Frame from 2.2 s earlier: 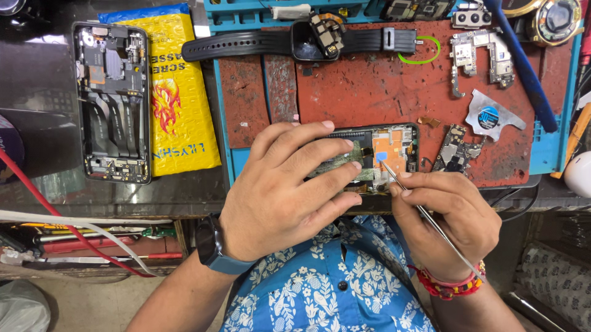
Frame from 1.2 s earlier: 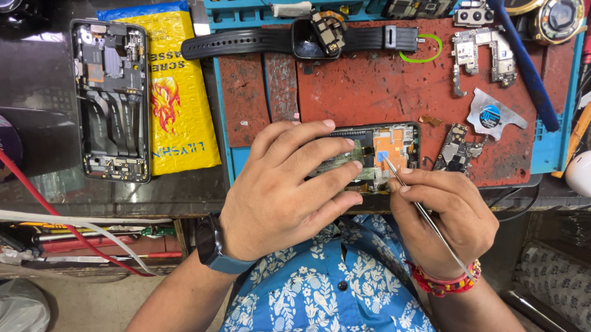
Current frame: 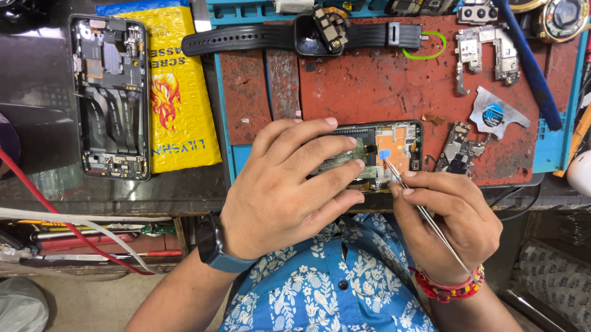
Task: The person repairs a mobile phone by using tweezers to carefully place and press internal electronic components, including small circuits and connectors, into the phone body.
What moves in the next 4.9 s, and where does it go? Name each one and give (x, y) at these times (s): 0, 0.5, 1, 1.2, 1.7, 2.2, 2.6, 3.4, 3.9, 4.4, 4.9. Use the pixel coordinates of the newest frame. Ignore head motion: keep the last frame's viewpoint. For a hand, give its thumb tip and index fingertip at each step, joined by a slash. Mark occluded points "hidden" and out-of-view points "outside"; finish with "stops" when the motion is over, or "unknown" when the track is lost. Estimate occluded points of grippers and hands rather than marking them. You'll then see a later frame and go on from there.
metal tweezers: (428, 218) (428, 220) (428, 218) (429, 218) (461, 226) (544, 239) (507, 239) (557, 270) (475, 245) (441, 217) (438, 219)
small blue thermal pad piece: hidden hidden hidden hidden (423, 159) (498, 168) (504, 170) stops
right hand: (393, 186)/(411, 191) (393, 183)/(408, 189) (395, 179)/(410, 187) (399, 178)/(413, 187) (434, 191)/(453, 201) (509, 197)/(525, 207) (487, 201)/(500, 214) outside/(545, 252) (450, 215)/(476, 225) (409, 185)/(433, 198) (407, 186)/(429, 197)

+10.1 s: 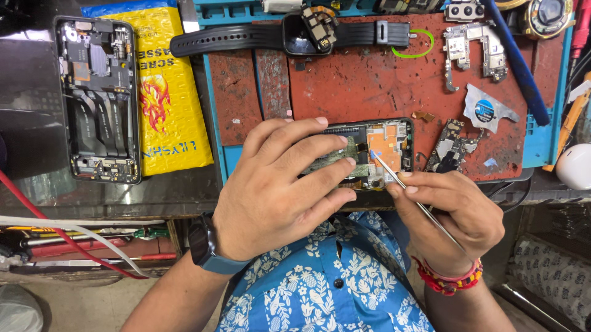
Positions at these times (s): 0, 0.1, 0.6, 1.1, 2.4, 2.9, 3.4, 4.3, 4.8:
metal tweezers: (420, 205) (429, 211) (428, 211) (432, 213) (428, 211) (430, 206) (427, 206) (446, 210) (448, 216)
right hand: (395, 183)/(412, 188) (398, 184)/(418, 189) (400, 185)/(418, 192) (403, 185)/(424, 193) (397, 185)/(415, 191) (401, 183)/(416, 186) (397, 185)/(414, 186) (412, 188)/(433, 192) (413, 192)/(432, 192)

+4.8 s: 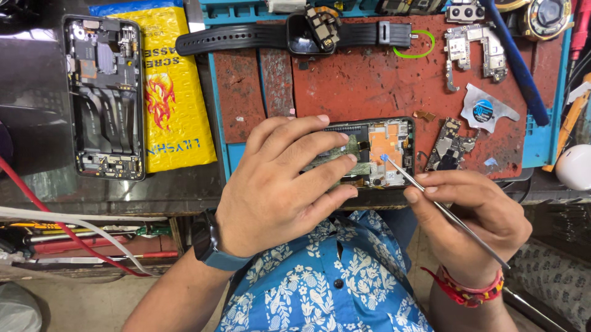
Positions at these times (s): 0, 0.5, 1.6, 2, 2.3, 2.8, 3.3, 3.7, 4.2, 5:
metal tweezers: (447, 213) (442, 214) (239, 276) (342, 231) (417, 235) (426, 222) (432, 217) (428, 213) (447, 231) (477, 255)
small blue thermal pad piece: (384, 158) (385, 157) hidden hidden hidden (303, 111) (309, 100) stops
right hand: (412, 190)/(431, 190) (407, 192)/(425, 190) (216, 292)/(225, 279) (316, 235)/(322, 228) (384, 217)/(399, 215) (390, 201)/(405, 197) (395, 193)/(413, 192) (395, 192)/(410, 190) (409, 204)/(431, 206) (445, 243)/(463, 242)

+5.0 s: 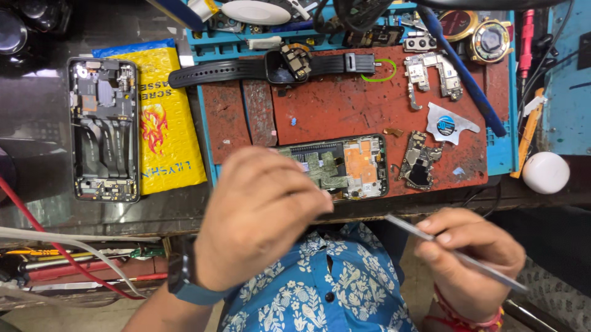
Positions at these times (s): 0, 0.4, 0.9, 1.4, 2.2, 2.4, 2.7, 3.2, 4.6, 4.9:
metal tweezers: (456, 254) (522, 233) (507, 230) (513, 239) (472, 250) (468, 245) (466, 238) (452, 237) (517, 258) (475, 226)
small blue thermal pad piece: (458, 172) (458, 172) (464, 172) (461, 178) hidden hidden hidden (274, 140) hidden hidden
left hand: (323, 210)/(320, 199) (281, 137)/(287, 119) (282, 143)/(270, 140) (331, 181)/(329, 170) (352, 187)/(352, 180) (308, 137)/(302, 131) (288, 135)/(287, 126) (275, 138)/(277, 123) (281, 163)/(259, 162) (287, 168)/(267, 159)
right hand: (428, 245)/(443, 242) (494, 204)/(509, 210) (482, 201)/(495, 207) (484, 209)/(501, 215) (440, 240)/(453, 238) (438, 235)/(449, 233) (437, 225)/(447, 222) (419, 213)/(432, 215) (511, 221)/(532, 215) (447, 195)/(466, 192)

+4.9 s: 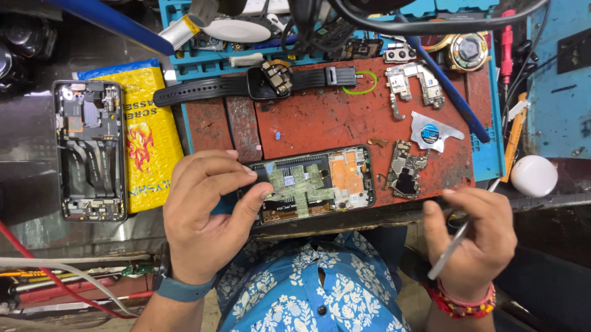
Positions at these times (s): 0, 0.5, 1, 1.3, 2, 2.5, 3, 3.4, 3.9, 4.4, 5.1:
metal tweezers: (462, 232) (436, 187) (411, 160) (439, 166) (473, 175) (472, 178) (405, 157) (459, 189) (458, 186) (445, 192) (444, 197)
small brown flex connector: (378, 142) (378, 142) (373, 140) (389, 141) (432, 142) (433, 141) (362, 121) (363, 110) stops
flat metal pry tool with blue sticker: (430, 134) (430, 134) (430, 134) (430, 134) (430, 134) (430, 134) (428, 134) (426, 133) (428, 123) (425, 118) (425, 118)
small phone circuit board: (405, 171) (405, 171) (405, 171) (405, 171) (405, 171) (405, 171) (405, 171) (405, 171) (405, 171) (402, 164) (395, 159)
left hand: (270, 186)/(249, 178) (272, 186)/(260, 177) (262, 186)/(255, 180) (261, 182)/(252, 177) (262, 178)/(254, 173) (254, 173)/(249, 166) (250, 178)/(246, 166) (251, 178)/(247, 167) (251, 177)/(247, 166) (252, 176)/(249, 165) (241, 170)/(245, 161)
right hand: (433, 202)/(451, 199) (400, 170)/(409, 154) (377, 151)/(379, 133) (401, 147)/(410, 135) (437, 146)/(446, 139) (437, 147)/(445, 140) (375, 135)/(378, 120) (407, 192)/(430, 145) (405, 199)/(429, 138) (405, 194)/(417, 153) (407, 190)/(426, 161)

